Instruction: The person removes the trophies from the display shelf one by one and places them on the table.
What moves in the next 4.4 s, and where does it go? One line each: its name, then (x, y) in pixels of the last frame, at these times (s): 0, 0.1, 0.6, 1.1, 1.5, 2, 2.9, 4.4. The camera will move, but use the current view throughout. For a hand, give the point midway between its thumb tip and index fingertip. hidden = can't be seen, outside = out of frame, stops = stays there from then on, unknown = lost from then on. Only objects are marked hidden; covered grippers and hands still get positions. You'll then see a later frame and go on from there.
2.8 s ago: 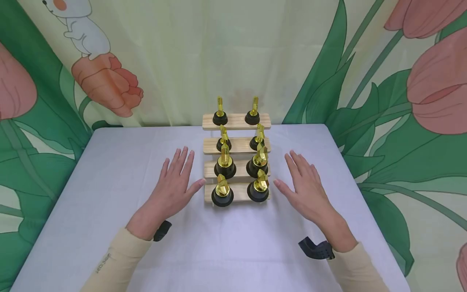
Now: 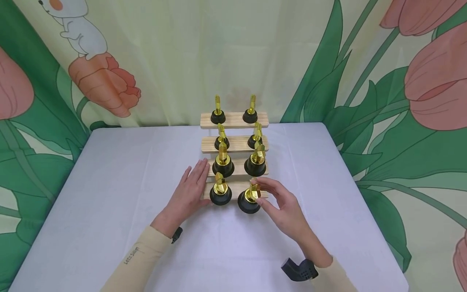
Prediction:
gold trophy with black base: (250, 198) (249, 201) (236, 213) (226, 221) (224, 222) (222, 223) stops
right hand: (259, 191) (257, 194) (241, 209) (229, 218) (224, 221) (222, 224) (230, 211) (223, 185)

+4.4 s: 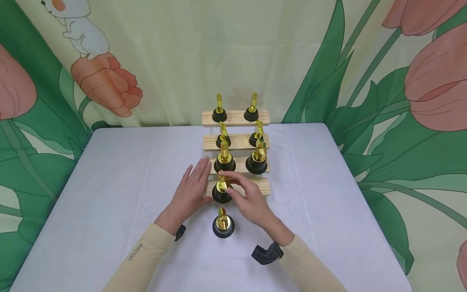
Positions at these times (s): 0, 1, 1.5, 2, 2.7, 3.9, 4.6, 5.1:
gold trophy with black base: (223, 188) (236, 191) (244, 195) (247, 202) (249, 209) stops
right hand: (225, 182) (241, 183) (250, 187) (254, 191) (256, 198) (255, 202) (252, 205) (259, 196)

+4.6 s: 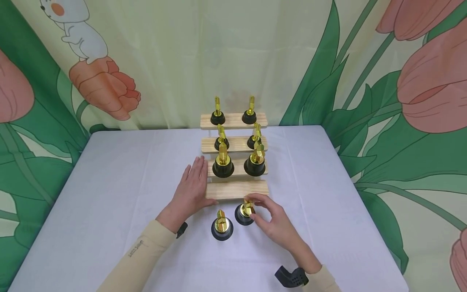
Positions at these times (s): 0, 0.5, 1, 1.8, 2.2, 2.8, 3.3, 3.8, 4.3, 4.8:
gold trophy with black base: (256, 161) (256, 161) (256, 161) (256, 161) (255, 162) (255, 163) (257, 164) (263, 168) (274, 171) (283, 174)
right hand: (251, 207) (257, 197) (265, 180) (266, 154) (263, 150) (264, 151) (267, 152) (274, 156) (286, 160) (298, 164)

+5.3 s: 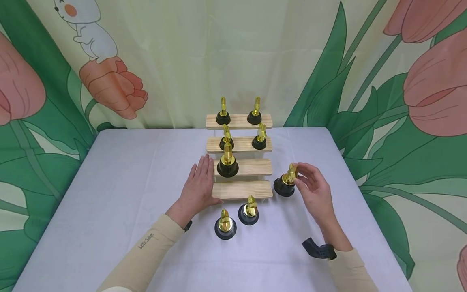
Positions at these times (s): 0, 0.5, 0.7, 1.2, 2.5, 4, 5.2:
right hand: (299, 172) (294, 176) (293, 177) (291, 181) (293, 173) (246, 157) (229, 153)

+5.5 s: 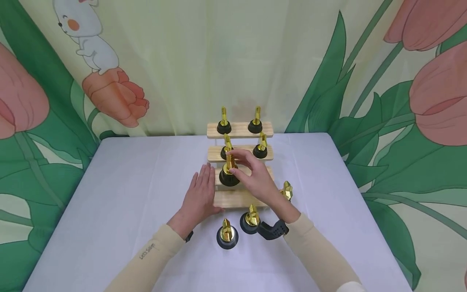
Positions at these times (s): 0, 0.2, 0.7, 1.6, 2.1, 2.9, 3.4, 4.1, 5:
gold trophy with black base: (230, 171) (231, 171) (239, 174) (255, 175) (263, 175) (275, 173) (285, 172) (298, 172) (309, 180)
right hand: (231, 161) (232, 161) (243, 164) (262, 165) (271, 165) (286, 162) (297, 160) (313, 160) (323, 166)

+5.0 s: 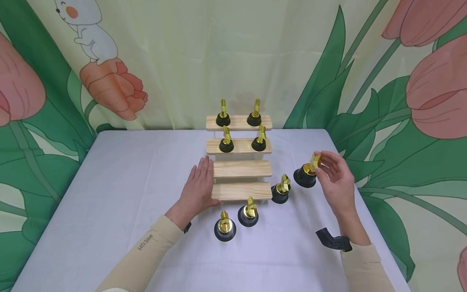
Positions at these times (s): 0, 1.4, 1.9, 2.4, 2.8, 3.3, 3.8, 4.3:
gold trophy with black base: (308, 172) (307, 187) (304, 189) stops
right hand: (322, 159) (319, 176) (315, 179) (312, 183) (313, 180) (311, 165) (303, 155) (297, 149)

